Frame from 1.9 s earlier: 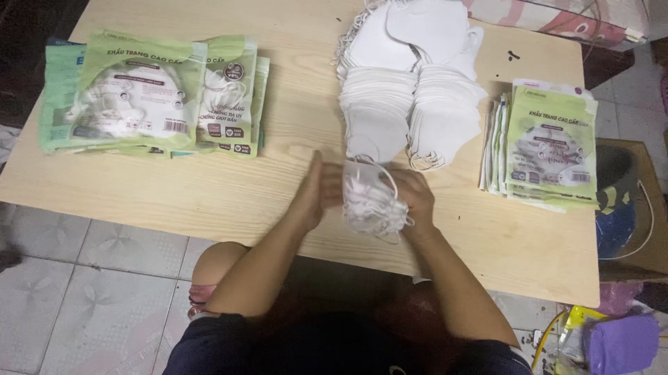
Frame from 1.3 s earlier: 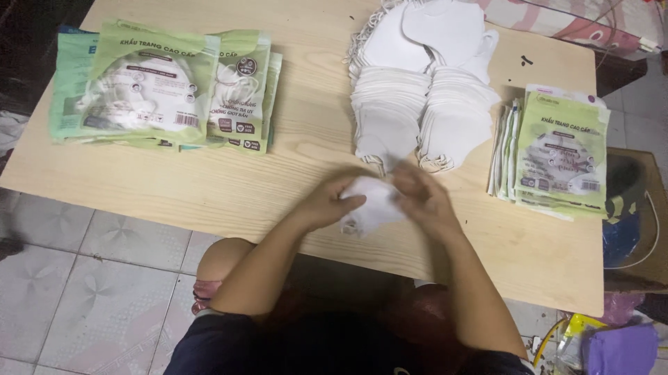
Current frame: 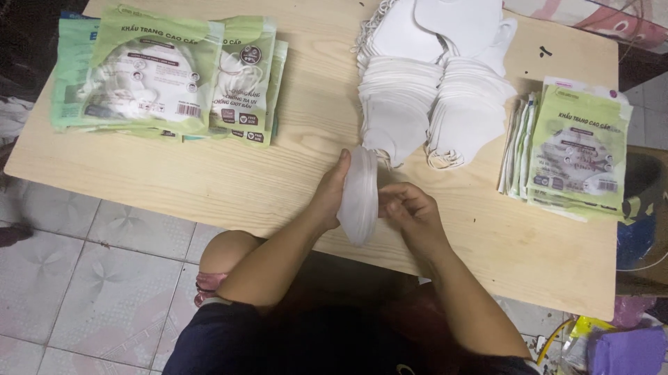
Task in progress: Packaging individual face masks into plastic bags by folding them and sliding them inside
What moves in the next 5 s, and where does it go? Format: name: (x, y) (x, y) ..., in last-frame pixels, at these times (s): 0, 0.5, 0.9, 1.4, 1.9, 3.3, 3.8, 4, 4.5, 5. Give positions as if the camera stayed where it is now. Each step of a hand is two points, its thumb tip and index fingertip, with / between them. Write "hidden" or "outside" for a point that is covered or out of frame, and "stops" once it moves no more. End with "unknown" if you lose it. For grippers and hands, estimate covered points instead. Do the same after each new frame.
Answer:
right hand: (390, 202)/(382, 192) (381, 198)/(382, 172) (372, 213)/(371, 195) (375, 211)/(373, 195) (382, 205)/(377, 190) (381, 208)/(377, 191) (384, 212)/(383, 192) (383, 206)/(389, 173) (381, 207)/(378, 188) (382, 206)/(379, 186)

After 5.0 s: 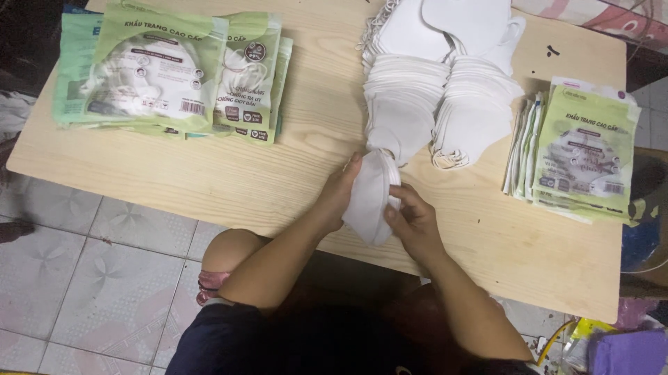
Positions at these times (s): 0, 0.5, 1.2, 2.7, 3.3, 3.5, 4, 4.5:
stack of white face masks: (372, 197) (371, 197) (371, 196) (377, 194) (392, 177) (390, 184) (377, 183) (291, 122)
left hand: (360, 151)/(372, 165) (361, 146)/(374, 158) (361, 151)/(374, 165) (370, 163)/(368, 164) (387, 197)/(379, 173) (382, 201)/(385, 184) (380, 192)/(377, 168) (313, 149)/(313, 127)
right hand: (386, 206)/(383, 185) (391, 208)/(386, 187) (387, 200)/(385, 179) (386, 203)/(401, 165) (405, 204)/(420, 166) (399, 203)/(405, 170) (438, 168)/(435, 168) (559, 211)/(565, 172)

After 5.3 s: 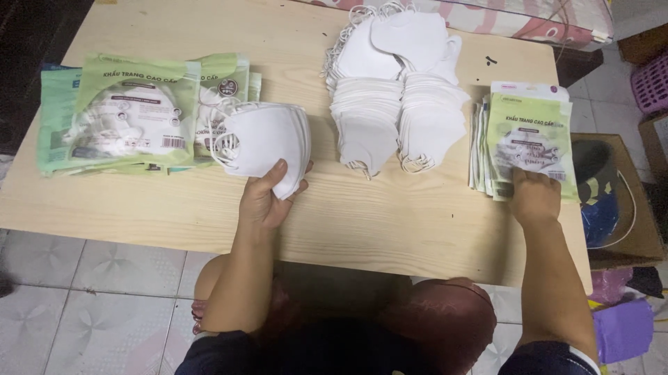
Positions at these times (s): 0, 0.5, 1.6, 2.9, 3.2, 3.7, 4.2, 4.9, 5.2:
stack of white face masks: (263, 144) (264, 143) (384, 198) (379, 194) (373, 200) (371, 209) (326, 212) (357, 229) (372, 218)
green plastic mask bag: (530, 144) (523, 146) (326, 211) (321, 197) (325, 200) (329, 201) (338, 212) (368, 214) (378, 201)
left hand: (286, 163)/(284, 142) (286, 163)/(282, 139) (369, 217)/(360, 202) (343, 197)/(340, 196) (353, 195)/(349, 197) (358, 203)/(357, 199) (385, 224)/(380, 218) (352, 186)/(353, 193) (341, 179)/(347, 180)
right hand: (522, 194)/(515, 173) (531, 174)/(525, 155) (386, 211)/(386, 198) (386, 204)/(387, 189) (370, 206)/(370, 198) (376, 218)/(373, 209) (369, 227)/(364, 222) (431, 173)/(432, 169) (398, 190)/(400, 180)

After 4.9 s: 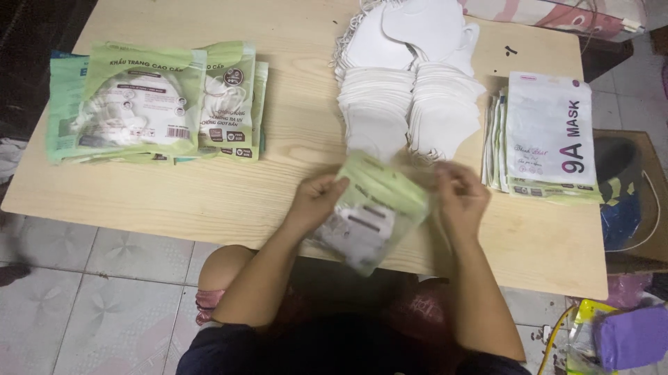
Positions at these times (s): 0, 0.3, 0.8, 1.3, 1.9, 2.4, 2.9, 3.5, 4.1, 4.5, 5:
stack of white face masks: (357, 227) (374, 216) (381, 216) (397, 207) (391, 206) (394, 165) (340, 179) (114, 113) stops
green plastic mask bag: (369, 211) (380, 198) (388, 199) (406, 189) (398, 188) (403, 145) (338, 165) (112, 109) (116, 104) stops
left hand: (354, 183)/(355, 190) (343, 174)/(349, 175) (345, 179)/(348, 178) (365, 196)/(369, 194) (371, 211)/(369, 200) (366, 213)/(339, 154) (317, 211)/(325, 196) (113, 144)/(120, 120) (345, 202)/(355, 166) (357, 191)/(365, 173) (358, 193)/(364, 176)
right hand: (437, 171)/(439, 167) (403, 187)/(405, 176) (412, 185)/(415, 174) (440, 165)/(442, 155) (430, 175)/(432, 166) (413, 188)/(418, 174) (390, 200)/(381, 186) (404, 201)/(401, 183) (440, 146)/(452, 125) (434, 148)/(456, 121) (435, 148)/(459, 110)

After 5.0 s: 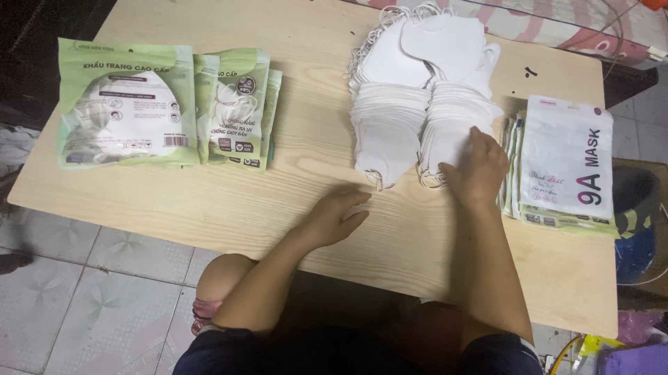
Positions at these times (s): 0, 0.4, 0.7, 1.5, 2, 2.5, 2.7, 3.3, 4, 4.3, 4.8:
small bunch of white face masks: (447, 149) (446, 155) (449, 159) (375, 215) (375, 221) (369, 211) (364, 209) (362, 209) (357, 208) (370, 213) (374, 213)
white face mask: hidden hidden hidden hidden (445, 147) (447, 154) (453, 161) (390, 209) (397, 203) (380, 213) hidden
left hand: (365, 211)/(373, 193) (364, 213)/(370, 195) (365, 213)/(369, 195) (357, 196)/(370, 192) (362, 200)/(371, 188) (353, 194)/(363, 192) (351, 190)/(361, 188) (349, 185)/(362, 185) (350, 189)/(360, 187) (353, 189)/(366, 190) (356, 191)/(366, 191)
right hand: (447, 167)/(475, 130) (465, 155)/(470, 150) (479, 151)/(475, 145) (432, 160)/(444, 142) (447, 166)/(471, 129) (469, 152)/(475, 150) (483, 156)/(490, 150) (403, 194)/(402, 183) (413, 189)/(414, 178) (388, 200)/(386, 193) (456, 145)/(462, 129)

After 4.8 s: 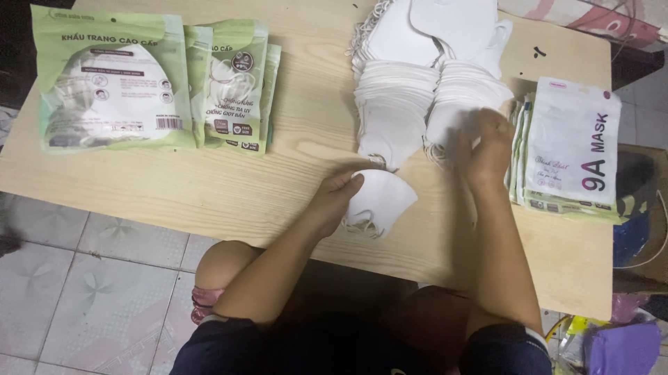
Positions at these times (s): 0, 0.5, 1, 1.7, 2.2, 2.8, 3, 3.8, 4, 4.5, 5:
small bunch of white face masks: (380, 199) (380, 202) (374, 200) (374, 204) (368, 200) (391, 207) (392, 207) (390, 208) (386, 205) (382, 205) (393, 206)
white face mask: (451, 129) (448, 140) (455, 178) (401, 203) (420, 189) (396, 207) hidden hidden hidden hidden hidden
white face mask: hidden hidden hidden hidden hidden hidden (457, 126) (456, 131) (464, 135) (402, 203) (398, 204)
left hand: (362, 177)/(371, 176) (364, 179)/(372, 180) (360, 177)/(372, 178) (365, 180)/(376, 180) (362, 178)/(372, 175) (371, 185)/(377, 180) (373, 186)/(379, 181) (372, 186)/(379, 182) (371, 183)/(376, 179) (369, 181)/(379, 179) (373, 186)/(381, 181)
right hand: (466, 130)/(473, 113) (468, 130)/(474, 125) (482, 160)/(491, 154) (418, 183)/(418, 175) (447, 176)/(450, 169) (442, 150)/(442, 140) (464, 127)/(484, 106) (488, 116)/(488, 112) (501, 125)/(502, 124) (413, 187)/(412, 179) (465, 133)/(470, 120)

